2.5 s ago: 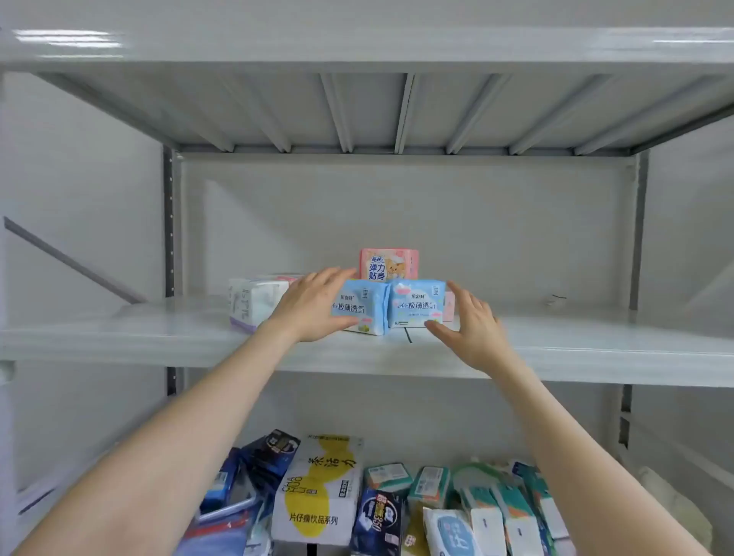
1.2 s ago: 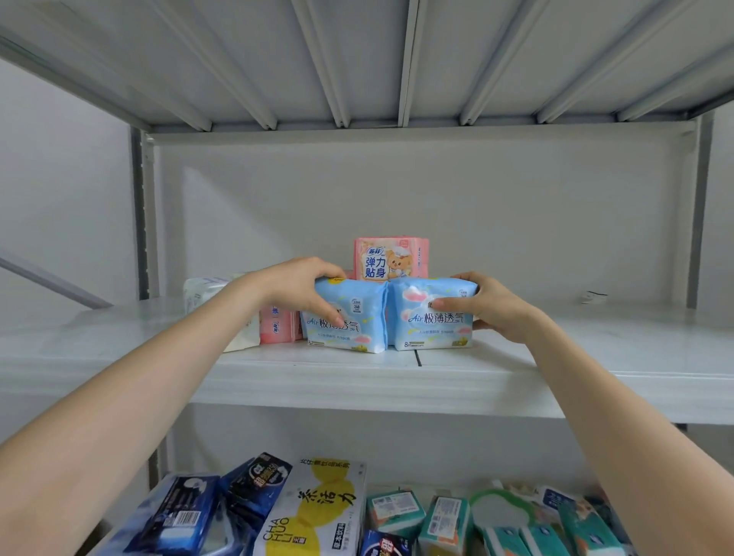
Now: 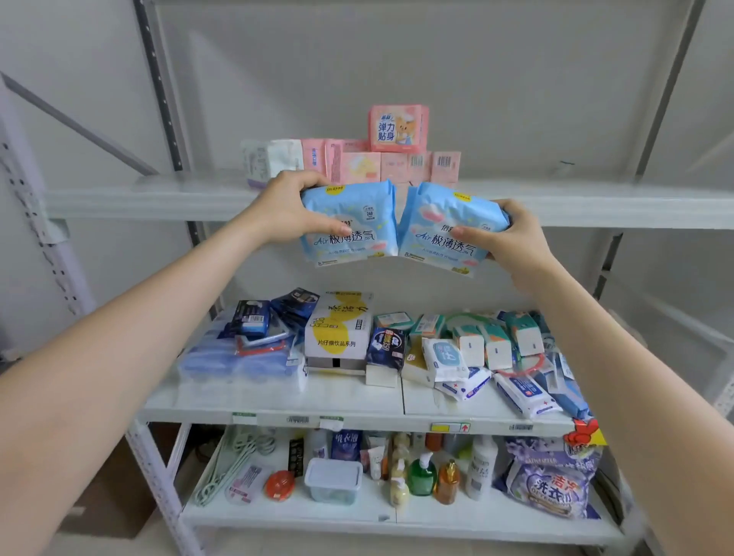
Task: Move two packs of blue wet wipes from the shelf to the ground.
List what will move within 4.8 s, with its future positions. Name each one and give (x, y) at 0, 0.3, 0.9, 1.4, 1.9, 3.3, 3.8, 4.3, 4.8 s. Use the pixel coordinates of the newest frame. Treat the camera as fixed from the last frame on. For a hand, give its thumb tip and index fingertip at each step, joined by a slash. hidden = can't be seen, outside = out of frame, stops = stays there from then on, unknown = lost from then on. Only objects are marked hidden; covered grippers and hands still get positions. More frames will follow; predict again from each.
blue wet wipes pack: (350, 222) (302, 338) outside outside outside outside stops
blue wet wipes pack: (451, 228) (415, 334) outside outside outside outside outside outside outside
left hand: (352, 233)/(340, 201) (310, 342)/(302, 306) outside/(221, 536) outside outside outside outside outside outside
right hand: (452, 233)/(474, 214) (413, 339)/(437, 313) outside/(348, 552) outside outside outside outside outside outside

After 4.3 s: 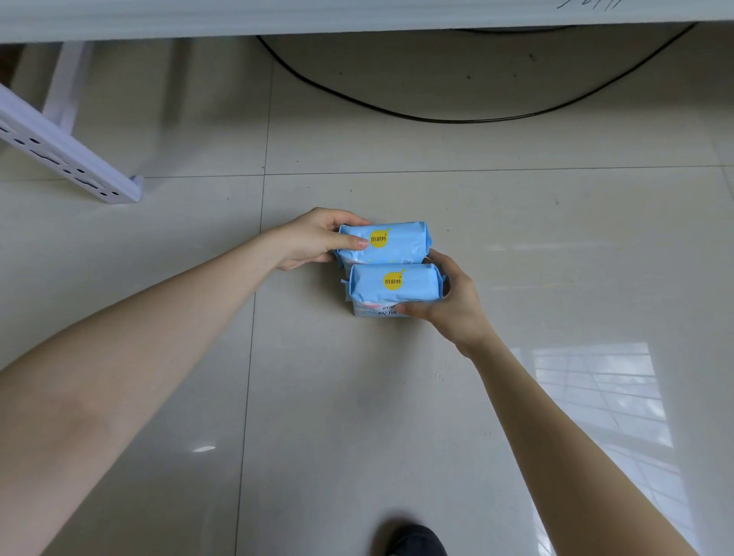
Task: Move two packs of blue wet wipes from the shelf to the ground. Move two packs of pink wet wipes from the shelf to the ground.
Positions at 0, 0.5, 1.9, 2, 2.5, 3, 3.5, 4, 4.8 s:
left hand: (366, 246)/(374, 230) (355, 238)/(350, 211) unknown
right hand: (397, 309)/(418, 256) (405, 315)/(446, 252) unknown

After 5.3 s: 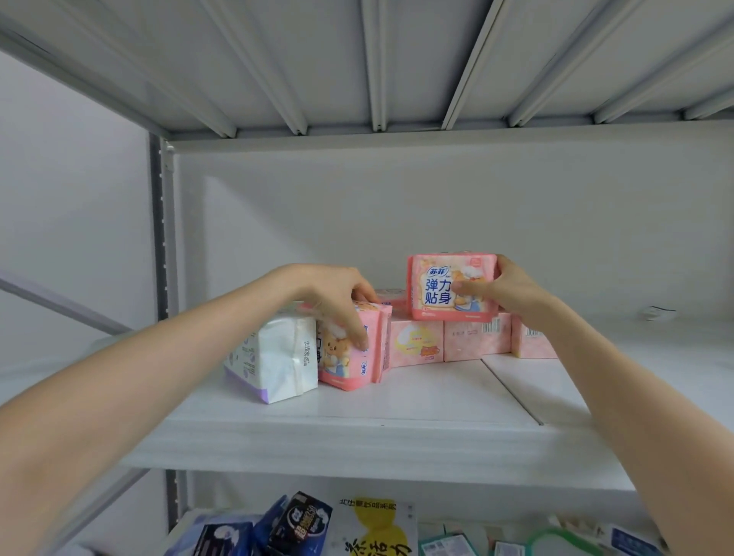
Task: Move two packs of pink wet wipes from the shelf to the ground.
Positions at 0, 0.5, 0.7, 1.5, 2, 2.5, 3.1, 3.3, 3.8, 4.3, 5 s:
pink wet wipes pack with bear: (353, 345) (360, 352) (377, 353) outside hidden hidden outside outside outside outside outside
pink wet wipes pack with bear: (453, 287) (478, 299) (503, 311) outside hidden hidden hidden hidden outside outside outside
left hand: (369, 346)/(381, 316) (372, 350)/(389, 313) (391, 352)/(404, 309) outside/(495, 471) unknown
right hand: (450, 289)/(466, 268) (483, 306)/(491, 274) (508, 320)/(520, 279) outside unknown

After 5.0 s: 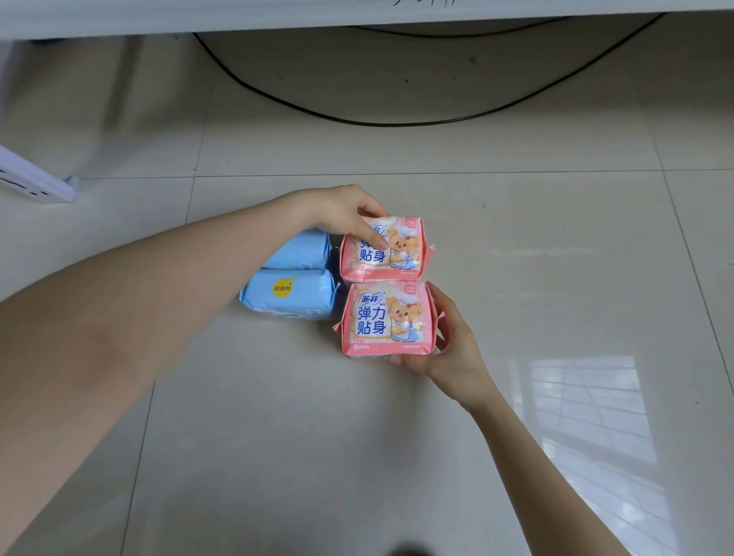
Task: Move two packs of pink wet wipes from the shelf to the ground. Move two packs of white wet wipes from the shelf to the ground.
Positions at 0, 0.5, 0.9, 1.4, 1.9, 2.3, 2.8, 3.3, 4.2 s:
pink wet wipes pack with bear: (383, 249) (383, 247) (380, 230) stops
left hand: (386, 246)/(391, 233) (384, 249)/(385, 234) (354, 234)/(345, 190) (148, 143)/outside unknown
right hand: (392, 359)/(420, 291) (388, 358)/(415, 294) (409, 348)/(456, 279) unknown

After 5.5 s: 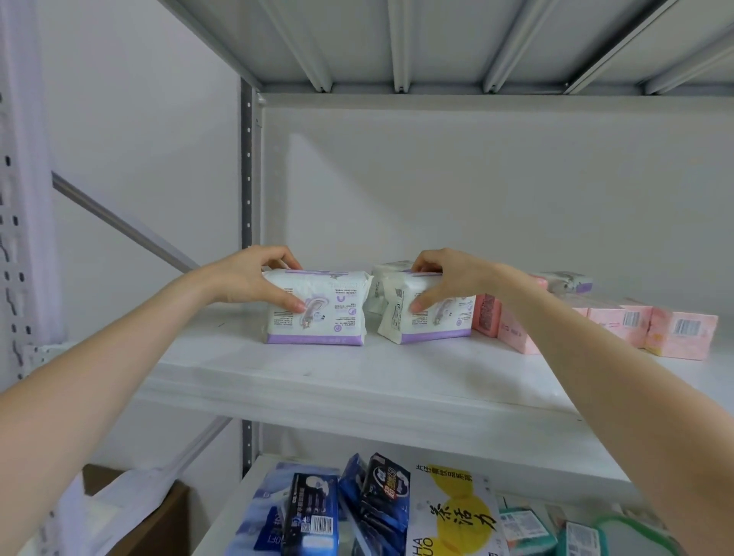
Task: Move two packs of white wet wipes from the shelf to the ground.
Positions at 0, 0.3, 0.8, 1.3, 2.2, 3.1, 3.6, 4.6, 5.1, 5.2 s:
white and purple wet wipes pack: (318, 307) (304, 309) (298, 322) (330, 355) hidden hidden outside outside outside outside
white and purple wet wipes pack: (428, 306) (432, 316) (471, 320) (560, 346) hidden hidden hidden outside outside outside
left hand: (303, 309)/(303, 276) (287, 309)/(295, 278) (274, 329)/(287, 287) (300, 371)/(303, 296) unknown
right hand: (410, 307)/(412, 277) (420, 322)/(408, 294) (454, 335)/(452, 293) (565, 382)/(563, 312) unknown

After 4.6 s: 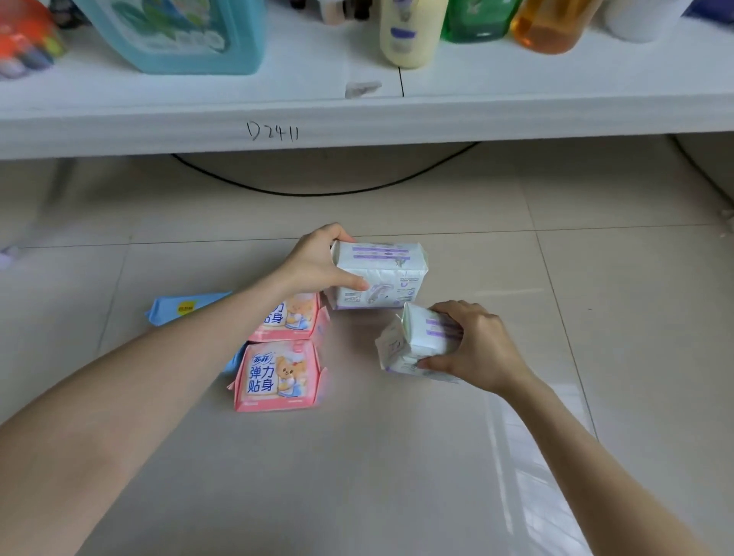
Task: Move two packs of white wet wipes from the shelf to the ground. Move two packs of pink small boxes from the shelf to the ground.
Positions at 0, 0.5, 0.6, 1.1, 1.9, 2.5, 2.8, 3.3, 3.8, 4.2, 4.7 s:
white and purple wet wipes pack: (378, 274) (367, 284) (367, 285) (366, 287) (365, 289) (361, 291) (361, 291) (361, 291) (361, 291) (361, 291) hidden
white and purple wet wipes pack: (422, 343) (398, 338) (404, 340) (388, 339) (368, 340) (366, 344) (366, 344) (366, 344) (366, 344) (366, 344) hidden
left hand: (366, 287)/(353, 249) (349, 297)/(345, 261) (347, 294)/(346, 261) (343, 292)/(355, 266) (342, 298)/(354, 271) (303, 309)/(305, 267) (270, 326)/(269, 252) unknown
right hand: (419, 366)/(429, 313) (390, 364)/(403, 317) (404, 366)/(420, 314) (392, 361)/(425, 308) (373, 363)/(402, 309) (397, 359)/(426, 294) (437, 384)/(474, 262) unknown

